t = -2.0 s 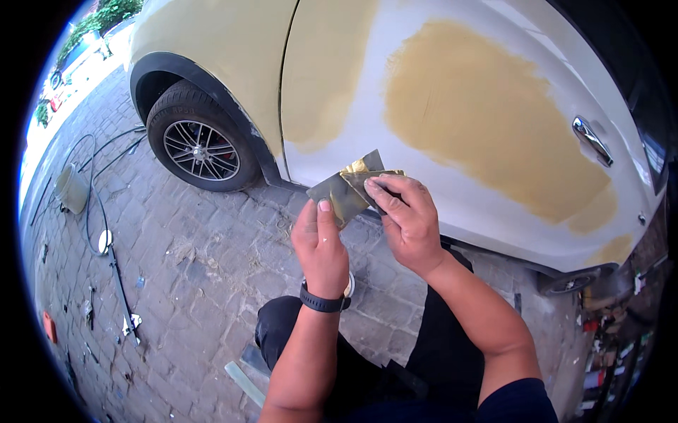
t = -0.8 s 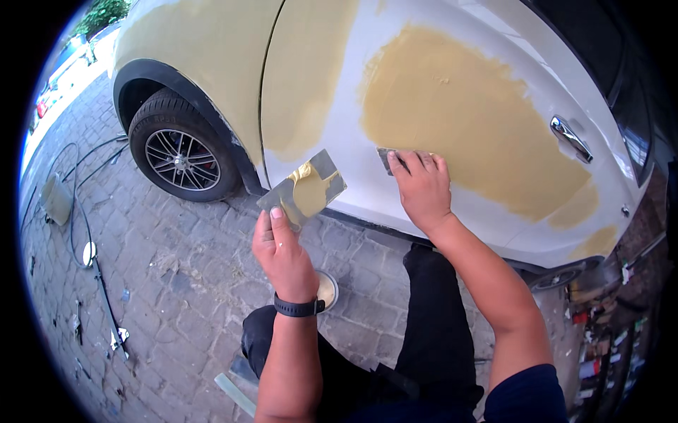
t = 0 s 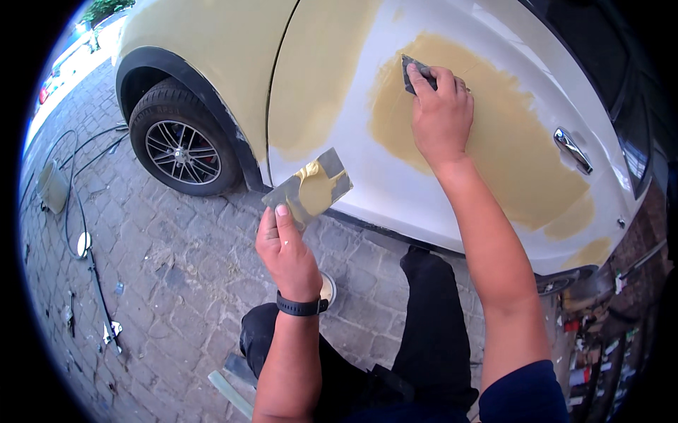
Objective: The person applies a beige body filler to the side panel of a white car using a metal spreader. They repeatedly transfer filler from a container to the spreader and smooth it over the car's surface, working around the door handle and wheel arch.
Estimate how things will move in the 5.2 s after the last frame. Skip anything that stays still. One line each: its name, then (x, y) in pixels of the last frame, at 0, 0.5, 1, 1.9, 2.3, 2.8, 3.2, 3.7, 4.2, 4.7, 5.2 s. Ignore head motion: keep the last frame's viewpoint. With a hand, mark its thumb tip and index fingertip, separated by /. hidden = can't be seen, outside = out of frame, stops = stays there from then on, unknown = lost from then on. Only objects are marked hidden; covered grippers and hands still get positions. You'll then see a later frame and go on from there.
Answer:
metal palette blade with filler blob: (309, 189) (302, 191) (358, 223) (346, 204) (345, 205) (346, 214) (378, 227) (357, 214) (352, 215) (382, 236) (334, 212)
metal filler spreader: (426, 77) (389, 151) (416, 194) (456, 85) (409, 134) (395, 191) (436, 218) (499, 86) (429, 165) (433, 216) (528, 92)
left hand: (279, 207)/(292, 199) (270, 208)/(285, 204) (324, 211)/(337, 209) (307, 205)/(319, 194) (304, 208)/(316, 197) (308, 212)/(320, 202) (346, 215)/(354, 209) (320, 216)/(331, 205) (313, 215)/(324, 208) (347, 223)/(357, 218) (297, 221)/(308, 211)
right hand: (421, 92)/(411, 72) (378, 162)/(369, 145) (426, 201)/(413, 179) (444, 95)/(440, 75) (398, 146)/(392, 126) (400, 204)/(394, 185) (437, 228)/(421, 216) (492, 96)/(490, 77) (418, 177)/(412, 161) (435, 230)/(420, 212) (532, 107)/(530, 86)

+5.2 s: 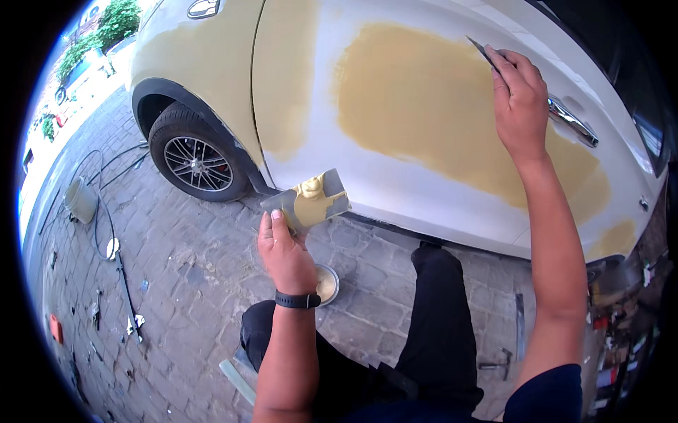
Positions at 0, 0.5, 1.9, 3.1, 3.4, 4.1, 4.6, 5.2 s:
metal palette blade with filler blob: (307, 203) (299, 203) (411, 259) (515, 280) (496, 250) (485, 261) stops
metal filler spreader: (487, 57) (408, 41) (469, 264) (544, 281) (588, 221) (598, 189) (595, 183) (560, 219)
left hand: (273, 212)/(285, 203) (265, 215)/(280, 203) (378, 269)/(388, 260) (510, 264)/(509, 266) (485, 238)/(490, 236) (474, 245)/(477, 247) stops
right hand: (497, 73)/(488, 51) (413, 56)/(401, 38) (487, 260)/(476, 247) (545, 290)/(541, 281) (595, 221)/(591, 215) (605, 182)/(601, 184) (600, 174)/(605, 186) (565, 211)/(564, 217)

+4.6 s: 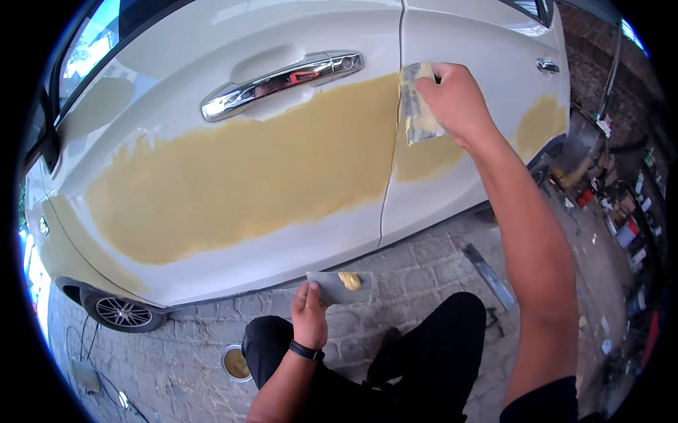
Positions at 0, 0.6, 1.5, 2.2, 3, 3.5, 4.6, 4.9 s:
metal palette blade with filler blob: (340, 288) (338, 290) (342, 291) (359, 296) (355, 301) (348, 292) (354, 303) (353, 303)
metal filler spreader: (423, 104) (406, 184) (396, 300) (426, 143) (407, 213) (400, 300) (399, 166) (397, 165)
left hand: (312, 284)/(324, 280) (309, 286)/(322, 282) (318, 286)/(329, 277) (330, 288)/(341, 282) (323, 291)/(336, 288) (319, 288)/(329, 277) (322, 295)/(335, 289) (320, 296)/(333, 290)
right hand: (423, 86)/(442, 95) (406, 170)/(412, 176) (406, 304)/(397, 299) (430, 124)/(441, 129) (410, 204)/(413, 201) (412, 295)/(404, 288) (402, 168)/(406, 153) (397, 170)/(401, 161)

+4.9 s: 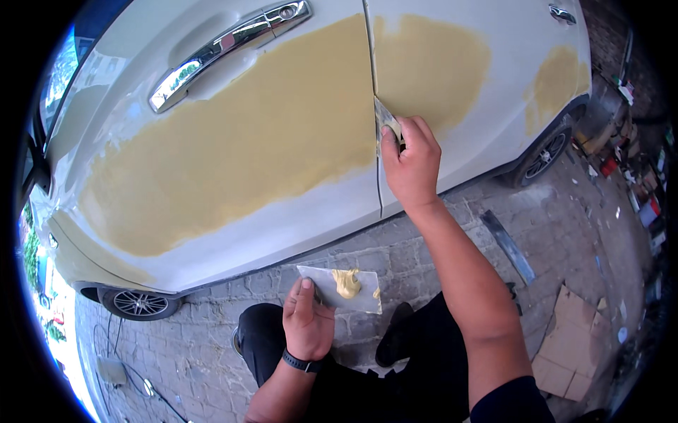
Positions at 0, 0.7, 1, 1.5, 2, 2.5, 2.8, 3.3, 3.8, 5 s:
metal palette blade with filler blob: (341, 289) (343, 283) (351, 290) (359, 321) (343, 284) (342, 286) (329, 289) (333, 298) (342, 289) (347, 291)
metal filler spreader: (387, 126) (418, 125) (434, 212) (407, 327) (427, 97) (408, 126) (358, 278) (388, 283) (404, 143) (415, 56)
left hand: (304, 281)/(318, 274) (306, 280)/(320, 271) (314, 282)/(329, 277) (320, 298)/(340, 298) (305, 278)/(319, 272) (303, 279)/(317, 272) (293, 285)/(306, 275) (308, 287)/(327, 278) (308, 280)/(322, 273) (314, 284)/(325, 280)
right hand: (387, 131)/(391, 120) (409, 130)/(420, 138) (444, 204)/(444, 193) (380, 304)/(369, 306) (425, 74)/(442, 82) (416, 107)/(422, 109) (363, 288)/(364, 276) (378, 259)/(384, 254) (407, 121)/(409, 122) (420, 29)/(429, 42)

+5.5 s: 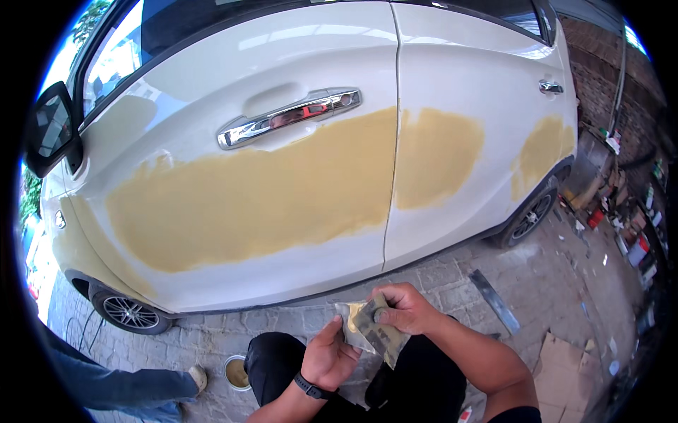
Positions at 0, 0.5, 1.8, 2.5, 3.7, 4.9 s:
metal palette blade with filler blob: (354, 323) (342, 321) (377, 340) (417, 308) (387, 265) (387, 263)
metal filler spreader: (382, 329) (359, 164) (427, 351) (444, 304) (429, 260) (445, 271)
left hand: (337, 317)/(355, 309) (316, 314)/(326, 308) (356, 331)/(375, 323) (406, 320)/(411, 305) (367, 270)/(373, 279) (363, 280)/(371, 269)
right hand: (371, 319)/(367, 311) (355, 149)/(378, 165) (425, 336)/(423, 334) (451, 290)/(446, 295) (433, 274)/(428, 265) (457, 261)/(450, 253)

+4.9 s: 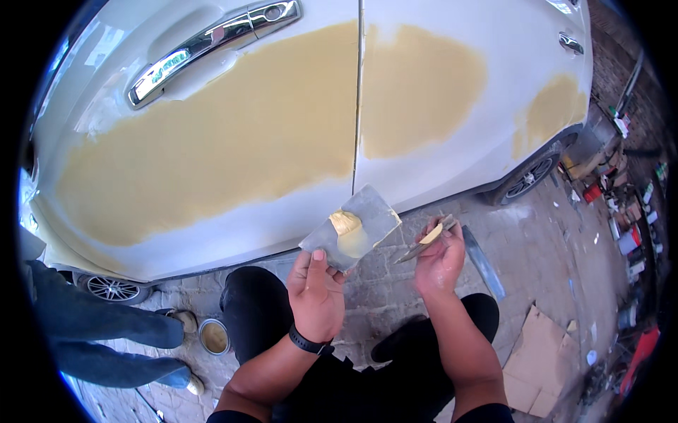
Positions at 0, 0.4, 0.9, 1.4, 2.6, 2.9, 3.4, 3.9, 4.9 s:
metal palette blade with filler blob: (351, 229) (353, 241) (364, 253) (383, 283) (350, 240) (346, 242) (357, 240) (351, 246) (342, 244)
metal filler spreader: (427, 240) (418, 232) (402, 243) (412, 243) (411, 18) (401, 111) (422, 33) (408, 97) (397, 254)
left hand: (318, 252)/(330, 236) (321, 264)/(332, 252) (345, 272)/(351, 255) (368, 288)/(362, 292) (318, 248)/(334, 238) (313, 249)/(328, 238) (324, 247)/(338, 239) (316, 253)/(333, 244) (313, 254)/(326, 242)
right hand: (443, 230)/(435, 218) (437, 221)/(431, 207) (414, 232)/(410, 232) (428, 236)/(425, 230) (435, 39)/(410, 15) (412, 122)/(391, 109) (423, 7)/(435, 12) (404, 75)/(424, 77) (408, 269)/(399, 252)

